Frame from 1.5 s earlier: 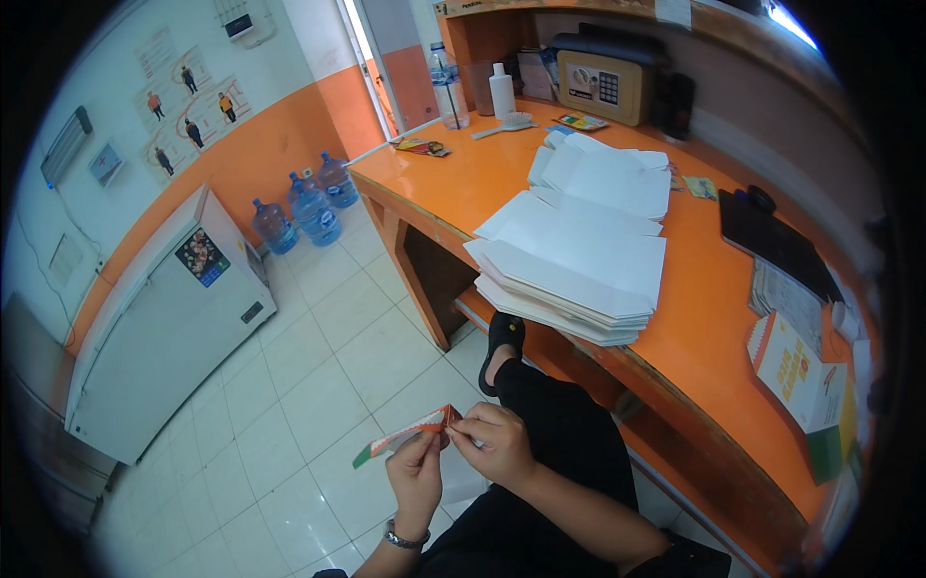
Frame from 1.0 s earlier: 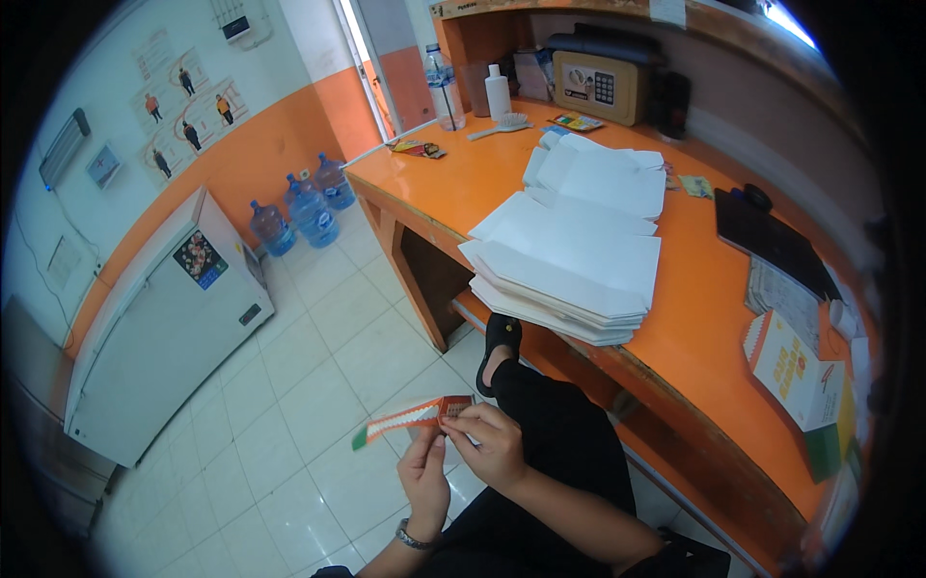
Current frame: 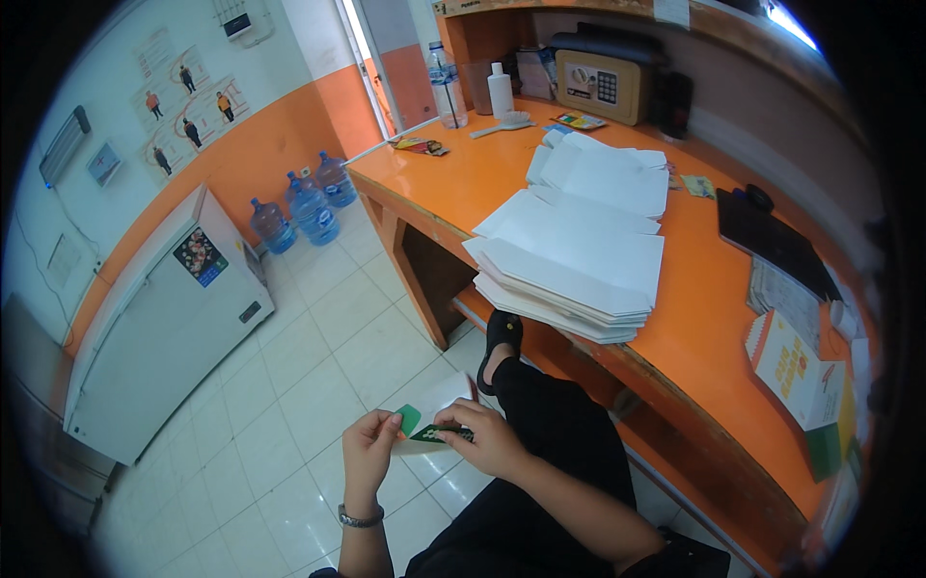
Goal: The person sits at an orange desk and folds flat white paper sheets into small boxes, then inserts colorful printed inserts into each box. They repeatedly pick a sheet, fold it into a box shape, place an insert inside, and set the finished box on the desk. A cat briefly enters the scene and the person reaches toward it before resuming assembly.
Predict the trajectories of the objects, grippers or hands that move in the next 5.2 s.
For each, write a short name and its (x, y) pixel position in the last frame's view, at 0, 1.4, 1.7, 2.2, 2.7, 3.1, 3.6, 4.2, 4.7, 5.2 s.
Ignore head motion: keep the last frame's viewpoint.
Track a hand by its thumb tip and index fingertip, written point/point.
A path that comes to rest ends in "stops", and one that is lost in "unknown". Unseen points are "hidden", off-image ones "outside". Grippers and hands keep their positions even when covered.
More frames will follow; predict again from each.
printed cardboard food box: (434, 416) (456, 409) (457, 435) (407, 461) (444, 468) (446, 479) (428, 449) (425, 456) (450, 430) (444, 467)
left hand: (401, 419)/(399, 418) (419, 455)/(427, 455) (423, 446)/(415, 453) (331, 405)/(345, 427) (431, 453)/(434, 442) (420, 440)/(421, 451) (431, 445)/(430, 448) (429, 456)/(429, 459) (440, 451)/(433, 445) (430, 446)/(435, 450)
right hand: (440, 436)/(438, 425) (440, 455)/(442, 455) (440, 446)/(436, 438) (460, 455)/(443, 441) (461, 453)/(448, 449) (455, 448)/(446, 441) (452, 447)/(449, 442) (447, 455)/(450, 457) (486, 386)/(473, 377) (457, 450)/(443, 393)

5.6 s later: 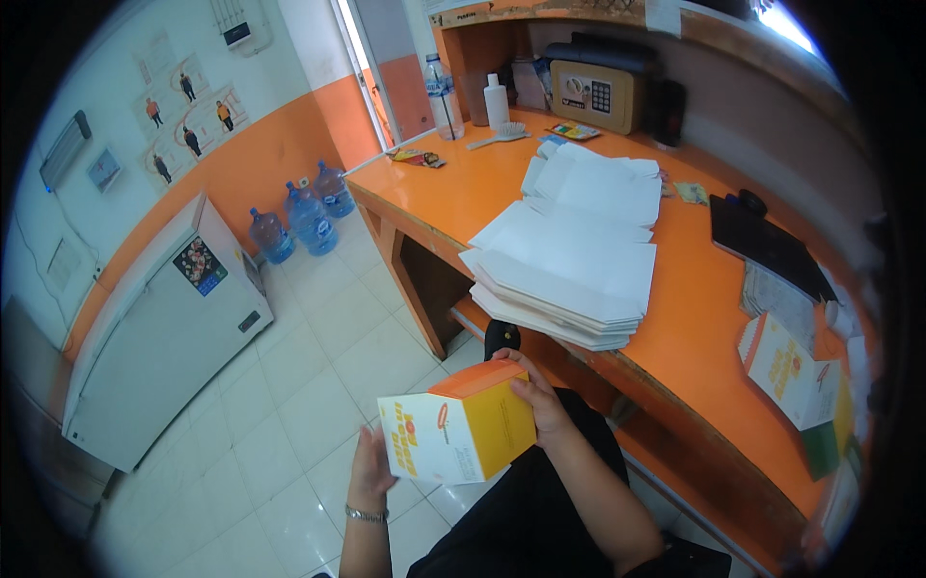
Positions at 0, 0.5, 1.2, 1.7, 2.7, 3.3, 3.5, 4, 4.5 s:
printed cardboard food box: (457, 429) (426, 415) (451, 428) (654, 472) (794, 391) (816, 396) stops
left hand: (368, 420)/(395, 402) (369, 425)/(362, 393) (454, 482)/(419, 419) (579, 509)/(586, 473) (789, 363)/(777, 318) (553, 330)/(561, 281) (547, 318)/(555, 280) (544, 294)/(553, 272) (537, 259)/(539, 251)
right hand: (506, 380)/(491, 358) (465, 406)/(491, 344) (434, 417)/(442, 384) (584, 541)/(666, 489) (807, 435)/(829, 406) (818, 467)/(850, 429) (798, 483)/(834, 441) (768, 502)/(786, 474) (762, 508)/(777, 485)

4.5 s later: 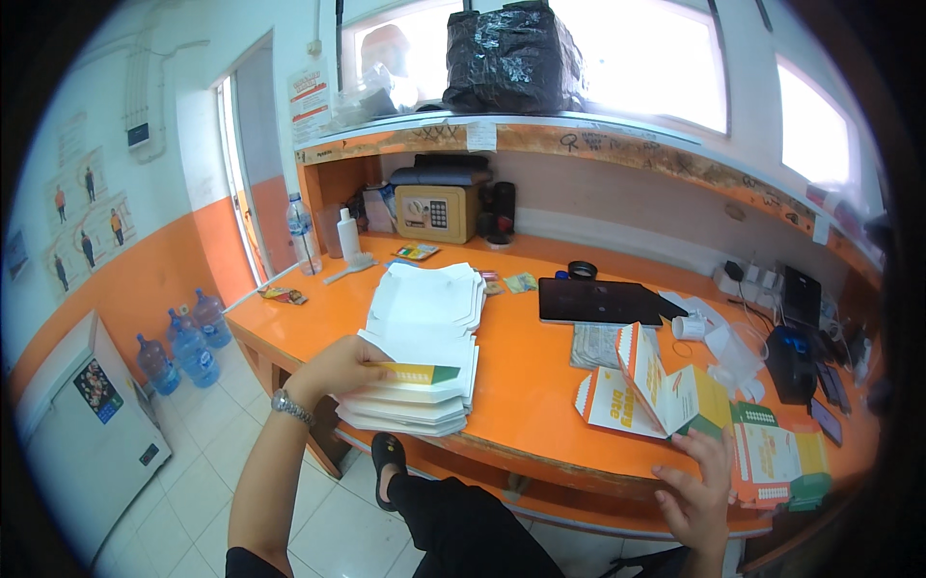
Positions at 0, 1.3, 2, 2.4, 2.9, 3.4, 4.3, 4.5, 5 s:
printed cardboard food box: (420, 340) (350, 525) (358, 522) (364, 518) (357, 493) (348, 521) (345, 552) (346, 554) (355, 559)
left hand: (387, 375)/(389, 368) (345, 529)/(340, 525) (367, 527)/(358, 520) (372, 524)/(363, 517) (354, 517)/(348, 508) (282, 516)/(283, 505) (341, 551)/(349, 546) (347, 557)/(352, 550) (350, 566)/(337, 564)
right hand: (656, 498)/(658, 476) (375, 519)/(371, 512) (378, 519)/(381, 516) (384, 519)/(384, 515) (375, 527)/(368, 517) (381, 510)/(376, 507) (369, 553)/(372, 555) (369, 553)/(372, 554) (370, 552)/(367, 547)

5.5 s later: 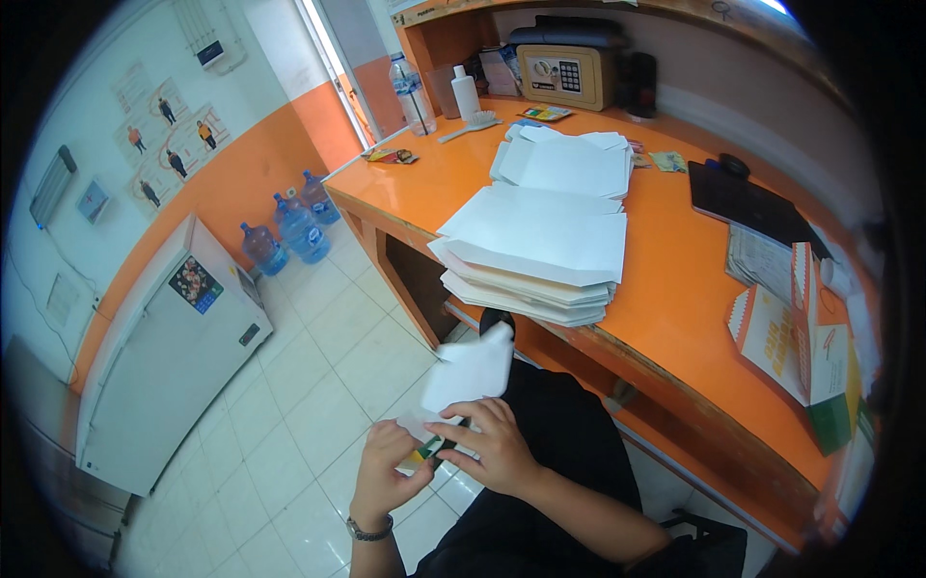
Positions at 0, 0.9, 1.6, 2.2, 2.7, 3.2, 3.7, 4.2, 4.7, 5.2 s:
printed cardboard food box: (457, 393) (428, 385) (403, 432) (413, 445) (415, 457) (405, 454) (402, 434) (432, 425) (429, 404) (442, 458)
left hand: (428, 459)/(419, 452) (473, 474)/(469, 466) (416, 433)/(412, 425) (447, 439)/(432, 425) (458, 447)/(449, 425) (455, 445)/(451, 427) (460, 434)/(453, 427) (457, 443)/(456, 434) (411, 433)/(410, 433) (448, 433)/(445, 424)
right hand: (446, 448)/(439, 428) (450, 437)/(449, 402) (463, 432)/(462, 419) (464, 432)/(464, 425) (462, 430)/(465, 425) (453, 445)/(449, 423) (438, 477)/(434, 436) (462, 435)/(462, 430) (460, 431)/(462, 429) (459, 424)/(463, 424)

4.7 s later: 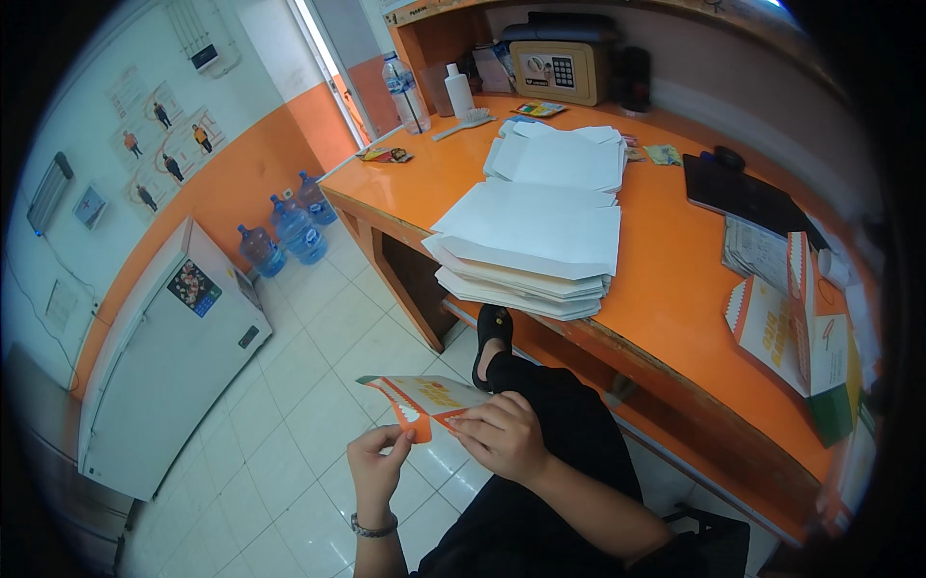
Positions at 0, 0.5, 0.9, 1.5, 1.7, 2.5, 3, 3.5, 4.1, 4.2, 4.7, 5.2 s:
printed cardboard food box: (427, 402) (441, 455) (433, 433) (433, 417) (429, 413) (440, 419) (433, 422) (445, 441) (476, 418) (469, 407) (470, 410) (480, 392)
left hand: (409, 431)/(409, 431) (446, 430)/(443, 421) (450, 431)/(444, 422) (471, 450)/(461, 417) (469, 453)/(456, 413) (439, 441)/(430, 410) (352, 422)/(384, 408) (416, 421)/(412, 425) (416, 447)/(435, 437) (417, 453)/(437, 440) (424, 455)/(442, 444) (432, 453)/(440, 433)
right hand: (458, 428)/(460, 426) (457, 421)/(461, 421) (459, 424)/(466, 426) (460, 427)/(462, 420) (461, 429)/(463, 420) (454, 434)/(443, 420) (462, 410)/(459, 389) (448, 438)/(446, 428) (445, 450)/(443, 444) (447, 449)/(445, 445) (450, 452)/(445, 449) (452, 456)/(448, 452)

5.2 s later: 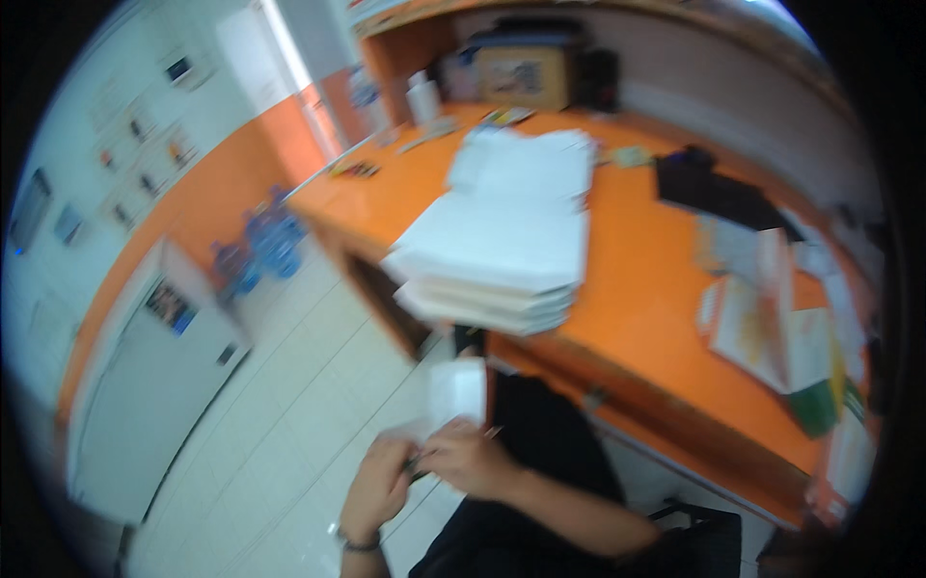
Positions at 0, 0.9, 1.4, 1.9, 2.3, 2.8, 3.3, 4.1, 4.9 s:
printed cardboard food box: (449, 407) (437, 410) (430, 421) (441, 439) (399, 471) (443, 492) (419, 479) stops
left hand: (405, 470)/(411, 451) (401, 468)/(400, 435) (418, 489)/(425, 432) (421, 496)/(436, 442) (348, 473)/(346, 442) (423, 485)/(421, 481) (419, 473)/(413, 478) (417, 473)/(421, 473) (420, 475)/(424, 474)
right hand: (425, 472)/(421, 469) (420, 453)/(415, 452) (430, 465)/(426, 459) (420, 469)/(417, 448) (432, 475)/(424, 461) (437, 472)/(435, 463) (437, 470)/(433, 463) (437, 475)/(436, 475) (435, 475)/(434, 471)

